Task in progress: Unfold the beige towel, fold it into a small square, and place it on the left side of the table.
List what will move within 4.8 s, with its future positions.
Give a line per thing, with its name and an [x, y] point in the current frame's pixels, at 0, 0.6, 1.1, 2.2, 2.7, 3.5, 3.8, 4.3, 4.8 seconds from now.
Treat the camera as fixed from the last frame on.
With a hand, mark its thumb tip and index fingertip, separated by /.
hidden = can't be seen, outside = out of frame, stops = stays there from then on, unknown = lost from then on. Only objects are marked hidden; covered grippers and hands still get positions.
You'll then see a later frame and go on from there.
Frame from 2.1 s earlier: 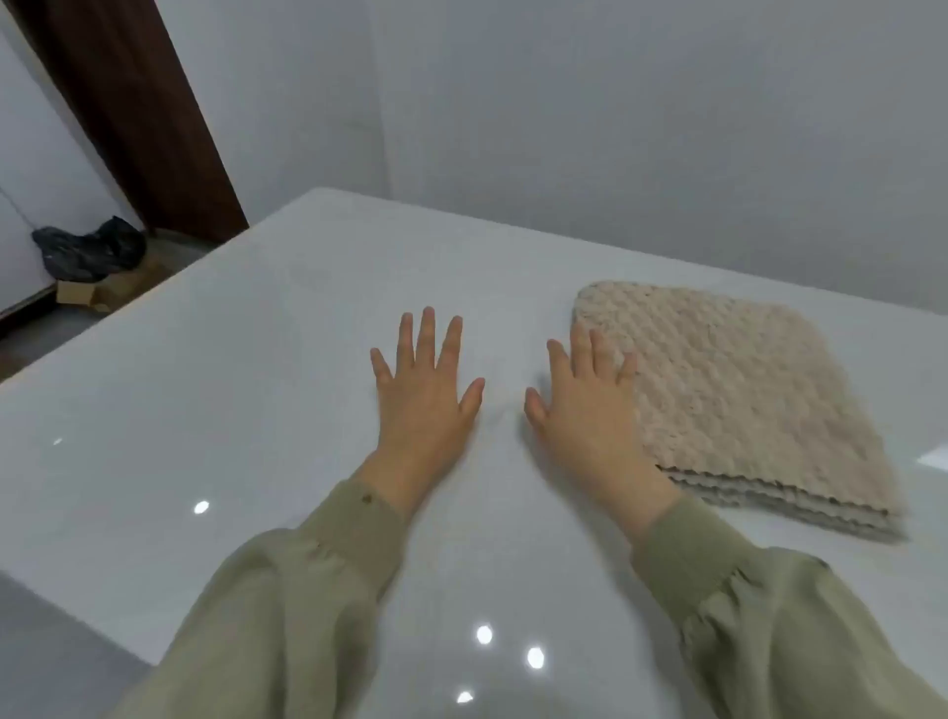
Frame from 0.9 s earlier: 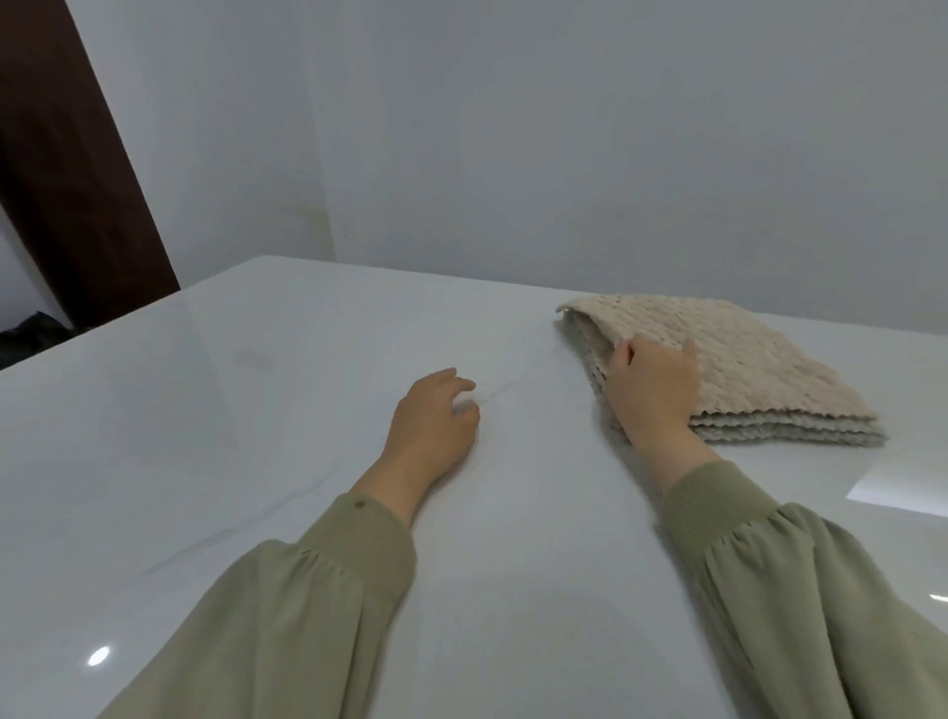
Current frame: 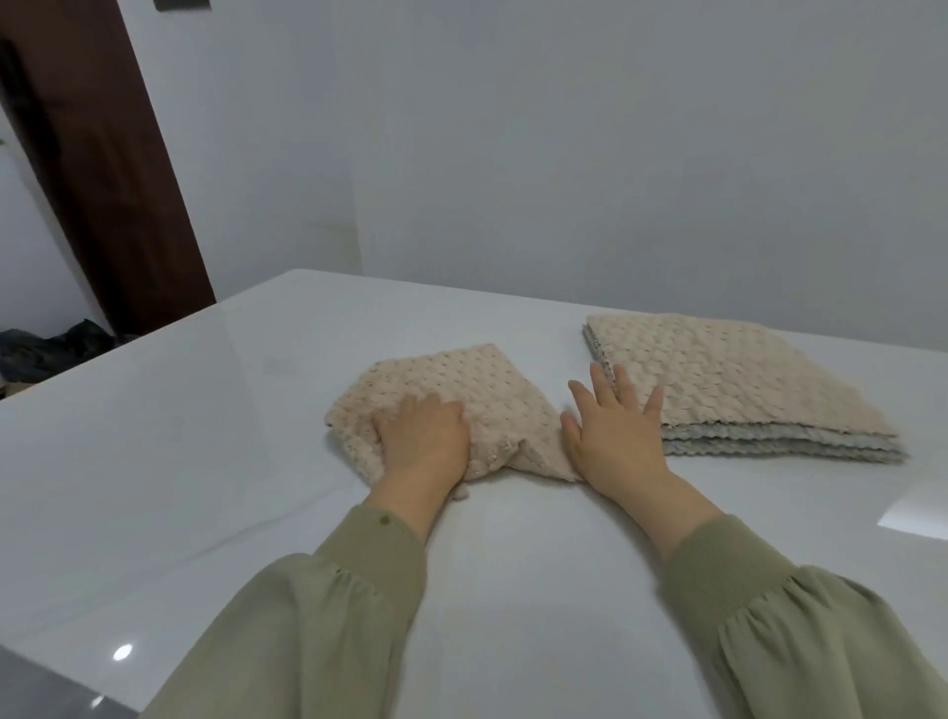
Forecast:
beige textured towel: [456, 408] [476, 412] [494, 423] [506, 469] [514, 475] [510, 479] [510, 469] [517, 473] [514, 481]
left hand: [462, 411]/[459, 404] [507, 428]/[515, 420] [458, 493]/[454, 461] [402, 393]/[413, 395] [460, 427]/[465, 430] [433, 422]/[445, 417] [407, 394]/[400, 355] [499, 466]/[496, 426] [490, 473]/[479, 419]
right hand: [569, 407]/[574, 375] [527, 430]/[522, 417] [547, 429]/[539, 415] [496, 457]/[507, 412] [503, 451]/[510, 410] [507, 450]/[512, 414] [509, 449]/[511, 418] [542, 441]/[557, 432] [533, 456]/[548, 416]

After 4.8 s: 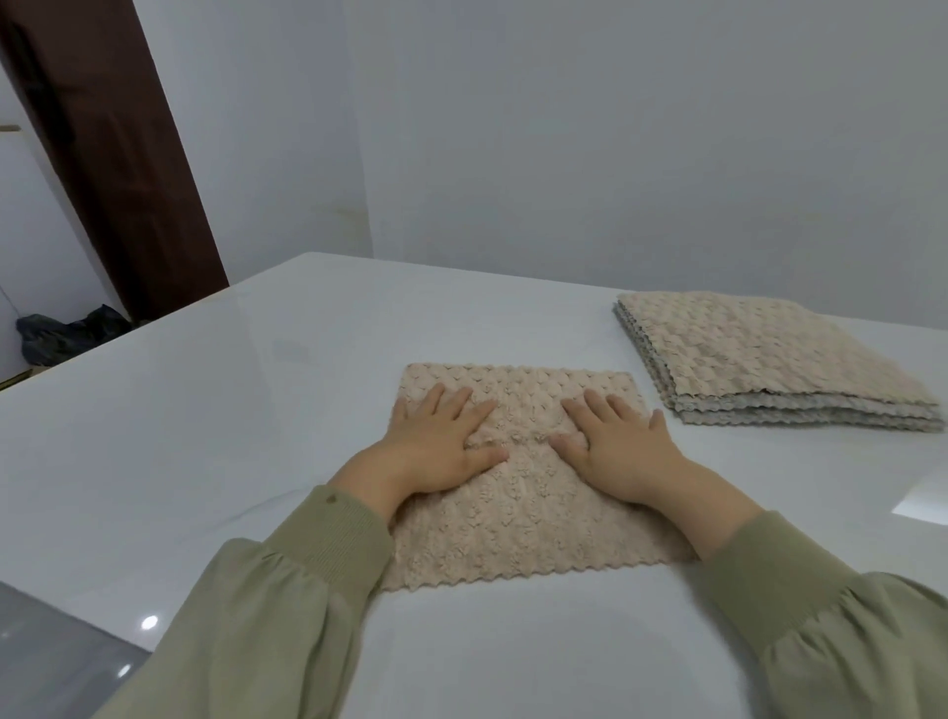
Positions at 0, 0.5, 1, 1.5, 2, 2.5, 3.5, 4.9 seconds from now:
beige textured towel: [530, 457] [530, 459] [516, 458] [518, 462] [519, 461] [523, 419] [527, 411] [537, 416]
left hand: [507, 449]/[495, 397] [508, 449]/[491, 393] [460, 399]/[438, 371] [416, 361]/[409, 352] [401, 359]/[409, 349] [401, 336]/[408, 326] [440, 408]/[443, 402] [406, 404]/[420, 419]
right hand: [549, 433]/[563, 395] [602, 394]/[594, 400] [551, 407]/[567, 375] [603, 361]/[603, 364] [611, 367]/[595, 350] [617, 340]/[604, 340] [635, 404]/[626, 392] [684, 415]/[674, 413]

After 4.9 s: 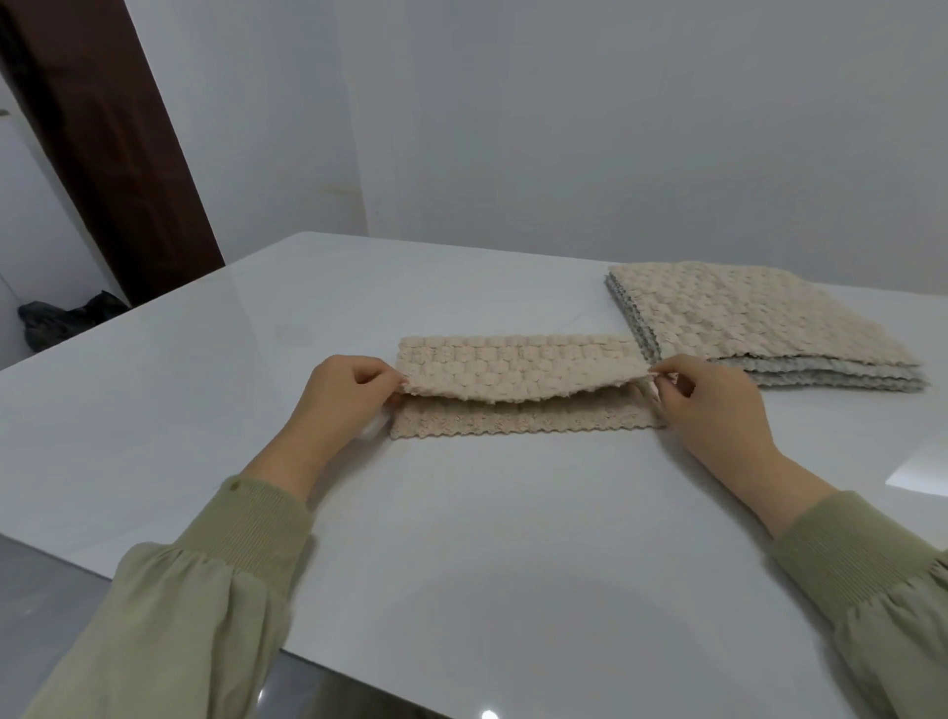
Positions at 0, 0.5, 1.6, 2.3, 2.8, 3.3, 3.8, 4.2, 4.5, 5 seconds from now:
beige textured towel: [523, 381] [526, 383] [527, 395] [527, 394] [533, 394] [527, 410] [551, 426] [561, 425] stops
left hand: [395, 371]/[409, 386] [393, 389]/[399, 383] [409, 433]/[422, 431] [493, 382]/[482, 350] [493, 384]/[473, 350] [469, 358]/[453, 400] [536, 430]/[532, 383] [551, 451]/[544, 395] [560, 462]/[558, 402] [554, 411]/[550, 375]
right hand: [666, 378]/[656, 377] [661, 388]/[646, 377] [678, 397]/[664, 396] [543, 373]/[548, 347] [594, 361]/[598, 364] [600, 381]/[589, 376] [568, 405]/[583, 371] [592, 398]/[591, 365] [597, 434]/[599, 393] [593, 408]/[590, 375]

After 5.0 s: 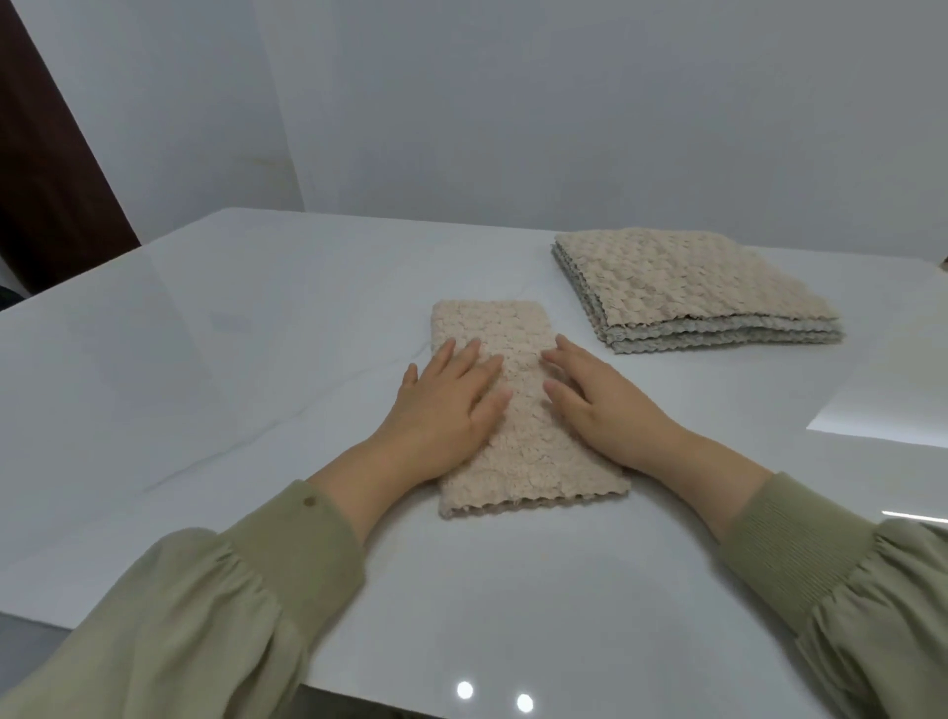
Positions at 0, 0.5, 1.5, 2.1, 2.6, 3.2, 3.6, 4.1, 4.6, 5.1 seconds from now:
left hand: [504, 385]/[499, 349] [436, 306]/[430, 293] [445, 289]/[447, 280] [429, 338]/[448, 343] [485, 359]/[463, 347] [493, 352]/[495, 353] [471, 357]/[478, 356] [464, 379]/[469, 365] [449, 368]/[460, 369] [439, 367]/[456, 365]
right hand: [543, 379]/[539, 346] [528, 307]/[523, 304] [520, 302]/[515, 275] [567, 338]/[540, 325] [551, 362]/[528, 336] [557, 341]/[557, 343] [554, 383]/[552, 382] [544, 389]/[553, 379] [554, 376]/[551, 360] [543, 358]/[545, 341]

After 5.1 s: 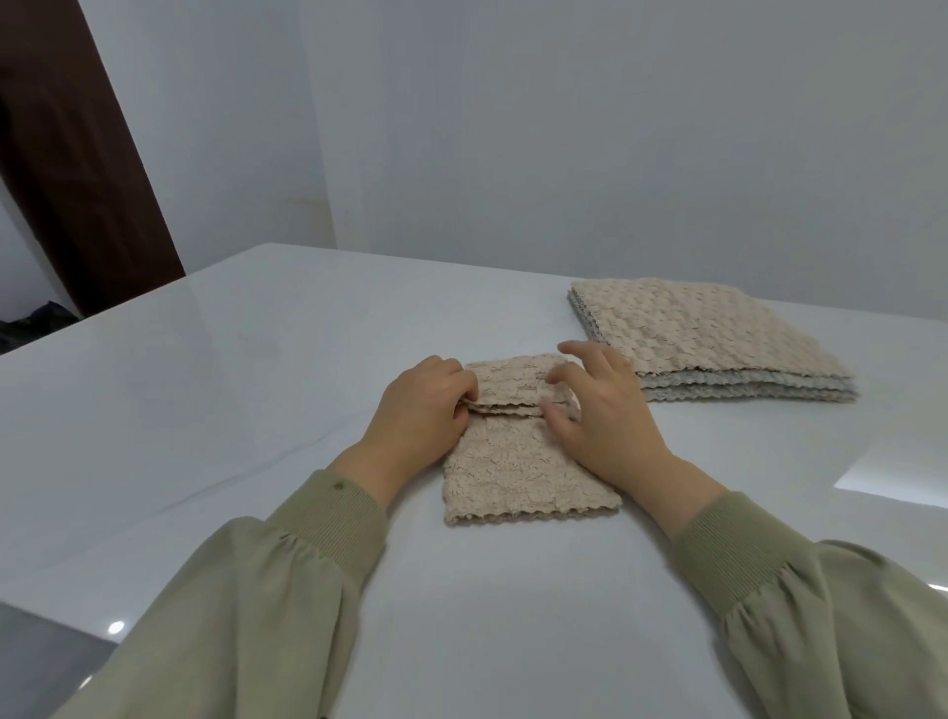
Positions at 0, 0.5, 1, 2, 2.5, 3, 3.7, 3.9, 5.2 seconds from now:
beige textured towel: [523, 436] [523, 436] [522, 437] [522, 448] [519, 450] [506, 453] [507, 451] [518, 453] [389, 387]
left hand: [452, 404]/[468, 402] [460, 405]/[474, 403] [456, 405]/[469, 403] [466, 446]/[478, 435] [472, 494]/[480, 498] [465, 438]/[469, 463] [450, 383]/[456, 377] [507, 433]/[500, 399] [327, 421]/[346, 405]
right hand: [552, 400]/[555, 384] [569, 412]/[558, 399] [570, 411]/[569, 415] [595, 432]/[579, 425] [594, 489]/[583, 488] [499, 444]/[506, 399] [529, 413]/[524, 380] [532, 436]/[525, 398] [404, 435]/[404, 388]

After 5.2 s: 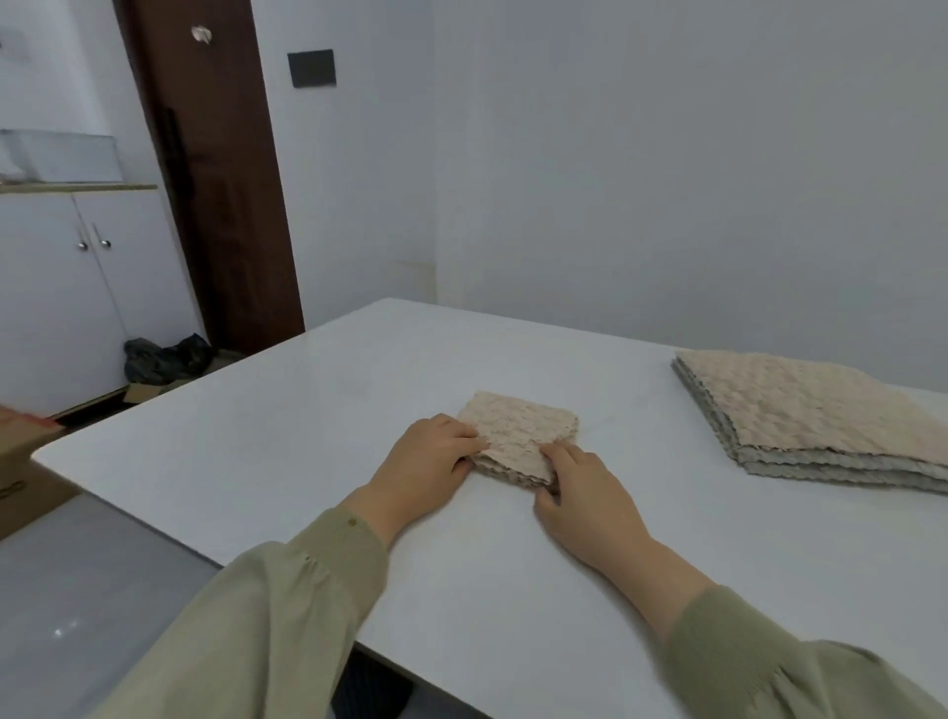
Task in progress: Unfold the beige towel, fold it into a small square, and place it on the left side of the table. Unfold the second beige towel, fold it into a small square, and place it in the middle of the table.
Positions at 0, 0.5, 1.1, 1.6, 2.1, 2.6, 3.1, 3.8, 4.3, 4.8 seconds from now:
beige textured towel: [515, 434] [396, 375] [330, 345] stops
beige textured towel: [819, 405] [819, 405] [819, 405] [819, 405] [819, 405] [819, 405] [834, 401] [766, 432] [703, 452] [675, 454]
left hand: [467, 458]/[482, 447] [343, 391]/[363, 383] [279, 349]/[299, 339] [338, 374]/[343, 355] [466, 413]/[467, 402] [639, 446]/[637, 443] [646, 433]/[640, 421] [602, 395]/[600, 372] [644, 422]/[638, 396] [608, 455]/[606, 456]
right hand: [539, 479]/[537, 436] [392, 402]/[395, 380] [318, 372]/[327, 351] [359, 382]/[371, 361] [527, 416]/[532, 403] [734, 464]/[721, 447] [755, 441]/[766, 434] [735, 401]/[746, 388] [671, 436]/[666, 437] [679, 455]/[672, 448]

